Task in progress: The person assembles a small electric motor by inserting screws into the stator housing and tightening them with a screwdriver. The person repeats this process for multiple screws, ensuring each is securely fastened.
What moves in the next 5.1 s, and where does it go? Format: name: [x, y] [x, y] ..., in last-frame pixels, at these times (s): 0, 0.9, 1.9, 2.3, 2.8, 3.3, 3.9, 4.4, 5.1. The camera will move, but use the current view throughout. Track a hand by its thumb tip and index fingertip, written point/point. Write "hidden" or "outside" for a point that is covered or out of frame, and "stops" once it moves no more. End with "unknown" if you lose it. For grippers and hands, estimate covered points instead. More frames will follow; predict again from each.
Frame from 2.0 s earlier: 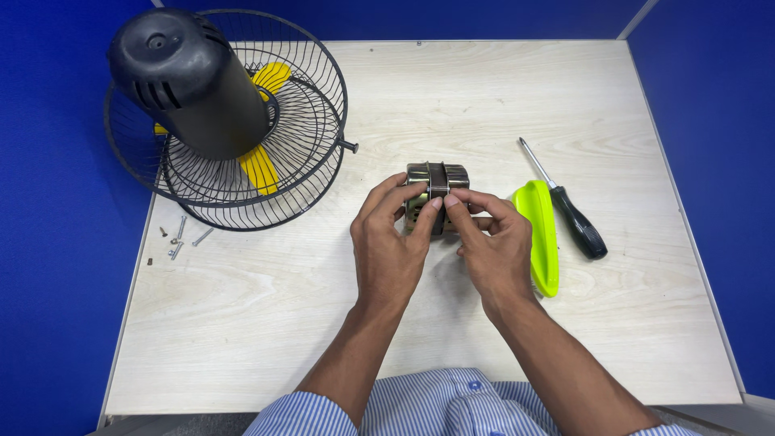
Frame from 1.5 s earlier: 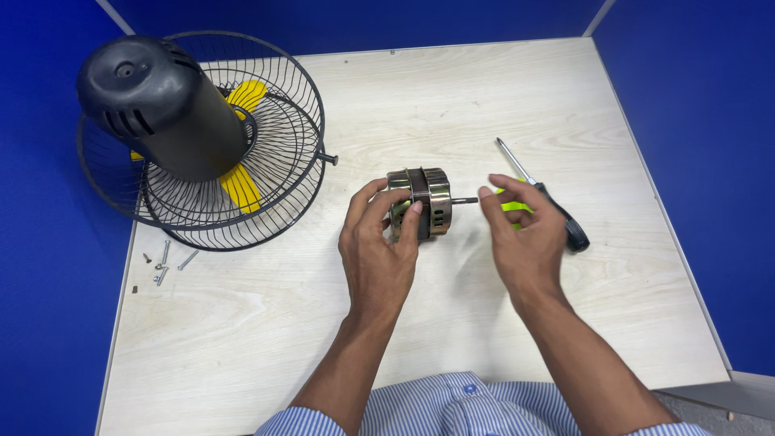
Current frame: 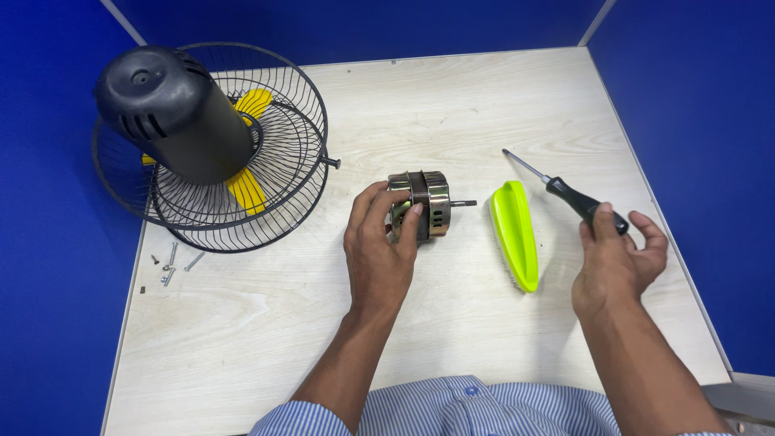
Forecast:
black-handled screwdriver: [567, 193] [545, 191] [526, 190] [525, 188] [527, 191] stops
right hand: [603, 212]/[635, 217] [618, 185]/[628, 178] [594, 178]/[602, 170] [594, 178]/[601, 172] [596, 180]/[603, 174] [598, 184]/[605, 178] [596, 183]/[603, 177] [603, 188]/[600, 170] [607, 195]/[603, 167]

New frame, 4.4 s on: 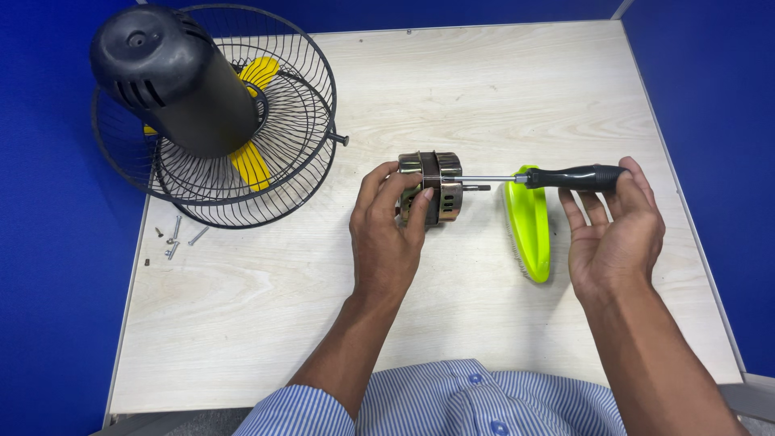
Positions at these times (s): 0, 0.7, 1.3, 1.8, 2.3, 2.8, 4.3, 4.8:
left hand: [428, 196]/[419, 182] [428, 196]/[419, 183] [424, 196]/[420, 186] [425, 196]/[420, 188] [424, 196]/[420, 187] [426, 196]/[419, 186] [448, 212]/[422, 182] [445, 211]/[422, 183]
right hand: [625, 177]/[623, 157] [630, 184]/[627, 154] [619, 169]/[620, 157] [624, 174]/[630, 147] [613, 173]/[630, 154] [618, 163]/[635, 146] [592, 165]/[638, 144] [595, 156]/[627, 147]

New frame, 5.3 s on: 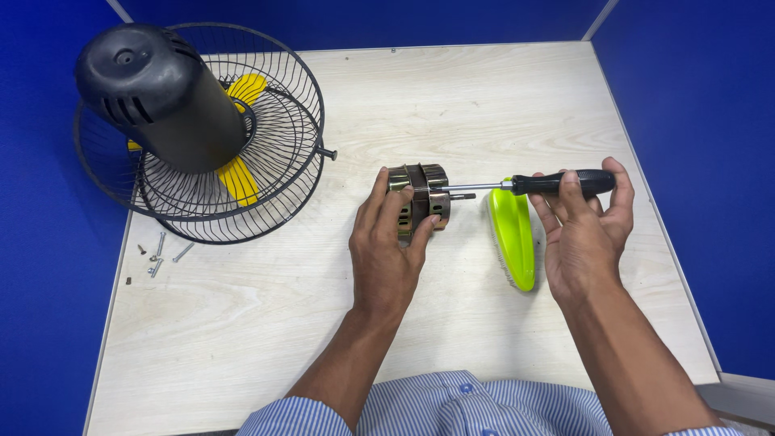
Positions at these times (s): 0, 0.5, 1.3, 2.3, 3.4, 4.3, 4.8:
right hand: [567, 176]/[605, 160] [567, 177]/[602, 162] [551, 182]/[602, 161] [550, 183]/[605, 165] [557, 184]/[610, 176] [557, 186]/[608, 170] [555, 182]/[617, 163]

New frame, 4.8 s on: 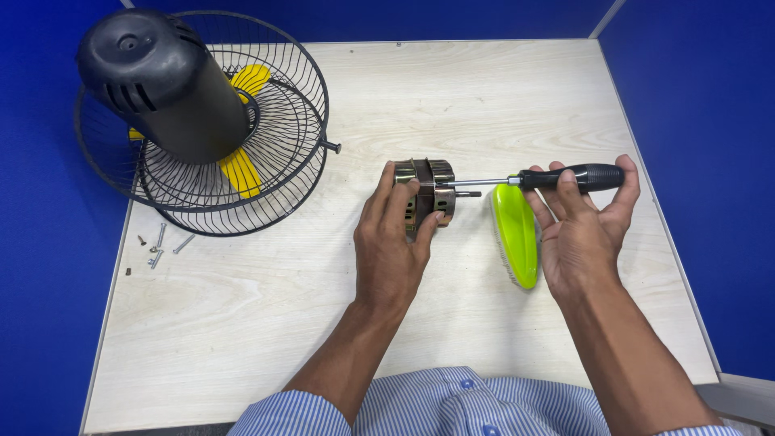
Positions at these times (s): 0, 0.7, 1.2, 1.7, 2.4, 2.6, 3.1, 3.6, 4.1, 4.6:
black-handled screwdriver: [534, 179] [534, 183] [529, 190] [534, 188] [531, 192] [528, 193] [528, 192] [527, 194] [526, 196] [541, 190]
right hand: [562, 177]/[625, 159] [559, 180]/[619, 168] [558, 190]/[616, 178] [549, 187]/[618, 173] [544, 187]/[612, 178] [545, 188]/[608, 183] [545, 187]/[606, 181] [545, 189]/[604, 184] [545, 190]/[602, 186] [566, 188]/[619, 190]

